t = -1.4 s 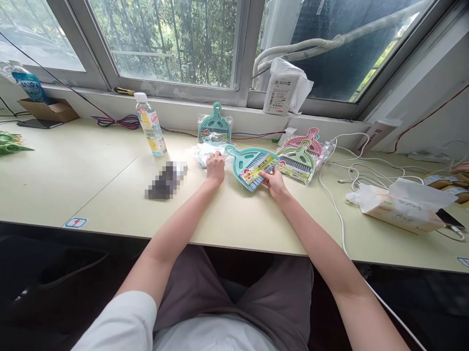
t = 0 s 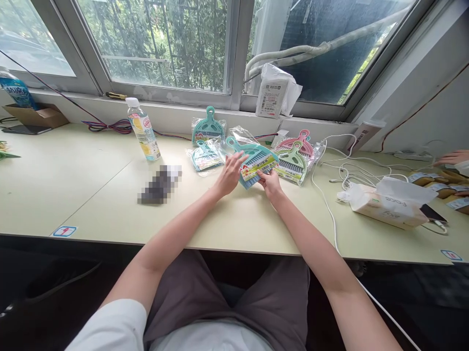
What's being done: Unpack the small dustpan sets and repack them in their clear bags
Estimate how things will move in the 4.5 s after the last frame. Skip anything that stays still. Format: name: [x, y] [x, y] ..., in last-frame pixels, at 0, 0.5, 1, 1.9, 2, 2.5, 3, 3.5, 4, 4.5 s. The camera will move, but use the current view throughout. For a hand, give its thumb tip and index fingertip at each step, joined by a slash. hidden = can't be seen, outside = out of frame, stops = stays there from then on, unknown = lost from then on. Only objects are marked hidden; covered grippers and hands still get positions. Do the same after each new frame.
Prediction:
left hand: [237, 170]/[249, 158] [238, 158]/[239, 151] [232, 161]/[226, 146] [228, 162]/[226, 148] [234, 166]/[237, 154] [244, 170]/[241, 154] unknown

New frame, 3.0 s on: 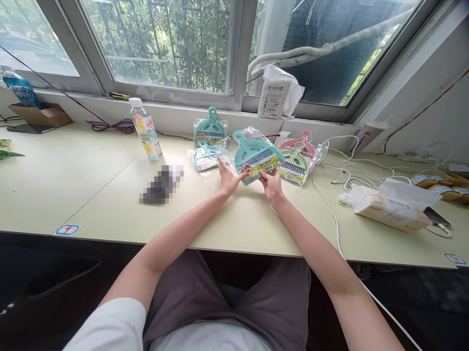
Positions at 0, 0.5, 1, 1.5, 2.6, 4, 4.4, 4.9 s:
clear plastic bag: [247, 150] [250, 149] [250, 149] [242, 151] [244, 151] [243, 154] [249, 152] [258, 155]

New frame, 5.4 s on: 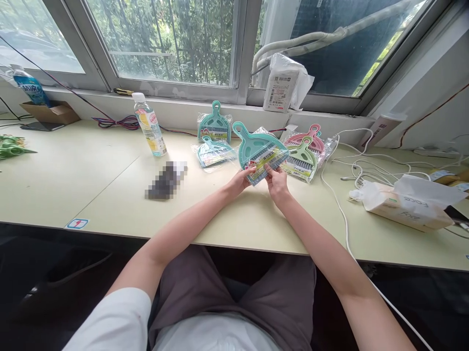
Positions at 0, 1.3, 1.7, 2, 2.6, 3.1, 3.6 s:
teal dustpan and brush set with label: [261, 154] [251, 159] [255, 163] [262, 154] [257, 156] [276, 164] [303, 155]
clear plastic bag: [261, 151] [251, 158] [255, 162] [262, 153] [257, 155] [276, 162] [303, 153]
left hand: [257, 169]/[260, 166] [241, 169]/[247, 165] [245, 171]/[253, 170] [249, 163]/[251, 159] [245, 166]/[243, 162] [236, 165]/[233, 157] [221, 167]/[225, 163]
right hand: [265, 164]/[268, 161] [272, 161]/[270, 162] [268, 168]/[270, 156] [276, 161]/[278, 155] [268, 168]/[272, 162] [276, 175]/[282, 172] [309, 171]/[321, 167]

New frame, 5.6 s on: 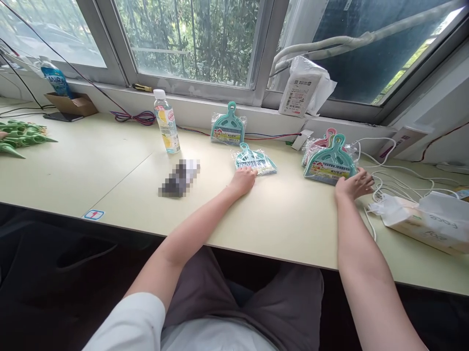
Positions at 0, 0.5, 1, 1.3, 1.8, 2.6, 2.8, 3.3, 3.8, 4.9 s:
small teal dustpan: [254, 161] [255, 160] [258, 165] [260, 165] [254, 151] [271, 155] [272, 154] [272, 162] [269, 167] [284, 165]
small teal hand brush: [253, 160] [253, 159] [257, 163] [259, 163] [252, 150] [268, 155] [270, 154] [269, 162] [266, 166] [281, 163]
colorful paper label card: [256, 166] [256, 165] [259, 172] [258, 173] [261, 157] [280, 166] [284, 167] [279, 171] [280, 172] [295, 169]
clear plastic bag: [254, 162] [255, 161] [258, 166] [259, 167] [256, 154] [275, 151] [276, 149] [277, 159] [265, 153] [225, 144]
left hand: [252, 177]/[254, 176] [254, 175]/[255, 178] [245, 163]/[238, 158] [247, 165]/[244, 168] [247, 164]/[244, 159] [260, 181]/[262, 167] [259, 180]/[262, 167] [259, 180]/[263, 175] [247, 156]/[252, 161] [215, 147]/[212, 144]
right hand: [344, 178]/[359, 170] [257, 185]/[256, 169] [262, 181]/[258, 184] [262, 183]/[257, 187] [268, 170]/[262, 170] [281, 165]/[279, 162] [281, 165]/[284, 156] [279, 167]/[282, 164] [279, 167]/[283, 163] [294, 163]/[298, 161]

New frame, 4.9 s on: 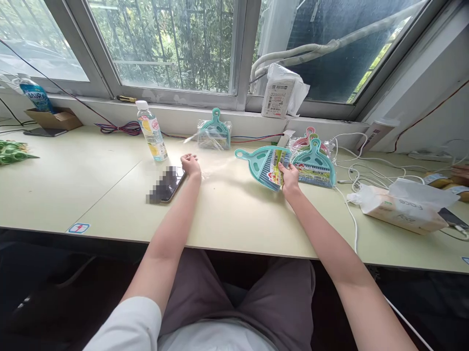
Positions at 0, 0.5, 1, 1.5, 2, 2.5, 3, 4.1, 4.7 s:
small teal dustpan: [265, 165] [257, 164] [230, 160] [250, 164] [247, 166] [229, 184] [228, 183] [227, 180] [248, 183]
small teal hand brush: [264, 164] [256, 164] [229, 161] [245, 166] [269, 167] [263, 185] [265, 185] [269, 188] [269, 174]
colorful paper label card: [277, 168] [270, 168] [270, 172] [278, 192] hidden hidden hidden hidden hidden
clear plastic bag: [207, 149] [196, 156] stops
left hand: [201, 153]/[198, 150] [239, 160]/[235, 156] [215, 154]/[217, 151] [240, 159]/[239, 153] [234, 154]/[236, 154] [226, 168]/[225, 171] [217, 164]/[221, 165] [221, 167]/[218, 169] [234, 175]/[230, 179]
right hand: [276, 162]/[280, 161] [270, 164]/[272, 163] [271, 167]/[272, 163] [255, 167]/[253, 158] [278, 156]/[268, 165] [268, 174]/[268, 178] [277, 168]/[275, 170] [265, 178]/[271, 179] [270, 162]/[272, 164]

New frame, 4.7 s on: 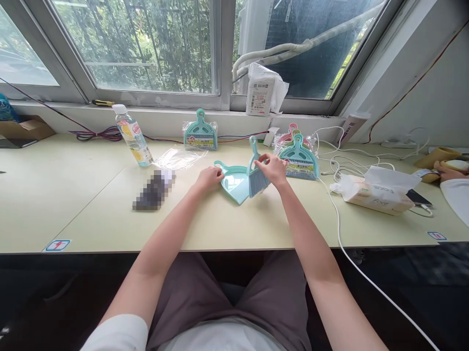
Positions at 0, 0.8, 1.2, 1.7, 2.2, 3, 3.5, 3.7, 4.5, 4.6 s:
small teal dustpan: [237, 182] [251, 193] [250, 191] [250, 189] [243, 176] [220, 163] [222, 164] [224, 166] [236, 170] [235, 168]
small teal hand brush: [256, 172] [248, 195] [247, 193] [248, 192] [242, 175] [220, 164] [221, 165] [223, 167] [234, 167] [232, 164]
colorful paper label card: hidden hidden hidden hidden hidden [251, 180] [257, 198] [248, 202] [238, 180] [237, 178]
left hand: [223, 175]/[218, 180] [226, 177]/[235, 172] [229, 178]/[232, 179] [229, 179]/[231, 181] [230, 160]/[230, 154] [216, 163]/[213, 160] [217, 164]/[214, 161] [218, 165]/[216, 162] [232, 178]/[232, 168] [231, 176]/[230, 166]
right hand: [256, 160]/[259, 162] [240, 182]/[243, 182] [238, 182]/[242, 182] [239, 183]/[243, 183] [243, 165]/[247, 166] [249, 177]/[246, 175] [244, 190]/[240, 183] [244, 190]/[245, 186] [248, 168]/[251, 168] [251, 165]/[255, 161]

